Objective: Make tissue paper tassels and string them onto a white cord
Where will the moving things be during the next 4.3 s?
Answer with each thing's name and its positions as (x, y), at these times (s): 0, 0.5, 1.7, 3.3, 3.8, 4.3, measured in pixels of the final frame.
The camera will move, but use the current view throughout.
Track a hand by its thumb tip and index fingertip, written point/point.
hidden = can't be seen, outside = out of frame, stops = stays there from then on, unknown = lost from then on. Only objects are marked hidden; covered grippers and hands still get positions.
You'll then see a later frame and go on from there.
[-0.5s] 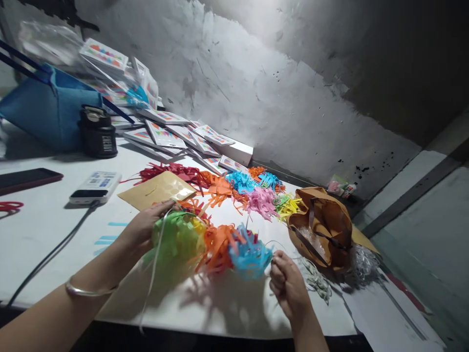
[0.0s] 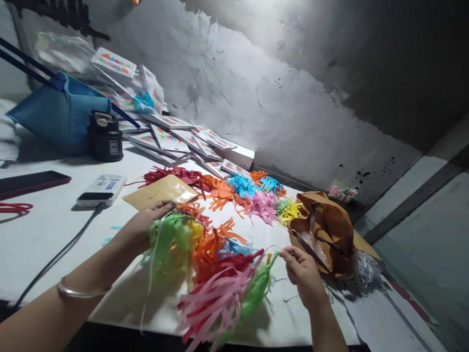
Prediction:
multicolored tassel garland on white cord: (214, 269) (204, 281) (209, 301) (201, 299) (231, 241) (207, 270)
left hand: (182, 206)/(175, 205) (177, 223)/(173, 227) (143, 242)/(142, 246) (90, 183)/(85, 178) (188, 198)/(189, 203) (232, 326)/(240, 332)
right hand: (287, 248)/(285, 254) (295, 256)/(295, 260) (321, 273)/(321, 267) (295, 277)/(297, 285) (278, 215)/(274, 228) (235, 290)/(234, 305)

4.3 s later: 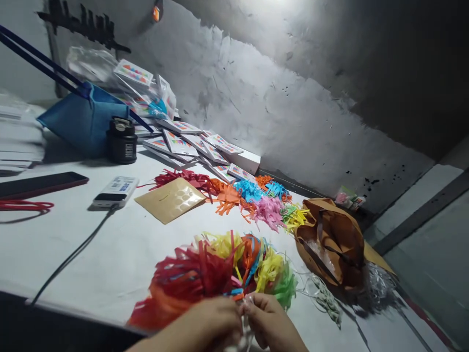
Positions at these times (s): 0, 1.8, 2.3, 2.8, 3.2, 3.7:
multicolored tassel garland on white cord: (216, 276) (205, 350) (125, 261) outside outside outside
left hand: (241, 337)/(249, 344) (245, 264)/(235, 278) (179, 183)/(180, 193) (256, 295)/(253, 312) (241, 320)/(235, 318) outside/(272, 321)
right hand: (245, 298)/(242, 314) (367, 280)/(365, 297) unknown

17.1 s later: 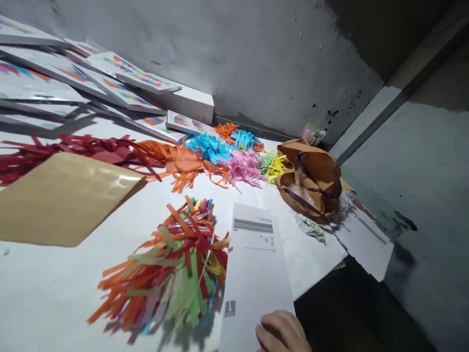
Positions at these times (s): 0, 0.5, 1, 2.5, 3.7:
flat white tassel bunting box: (255, 279) (260, 284) (280, 300) outside outside
right hand: (260, 341)/(255, 335) (266, 348)/(260, 334) outside unknown

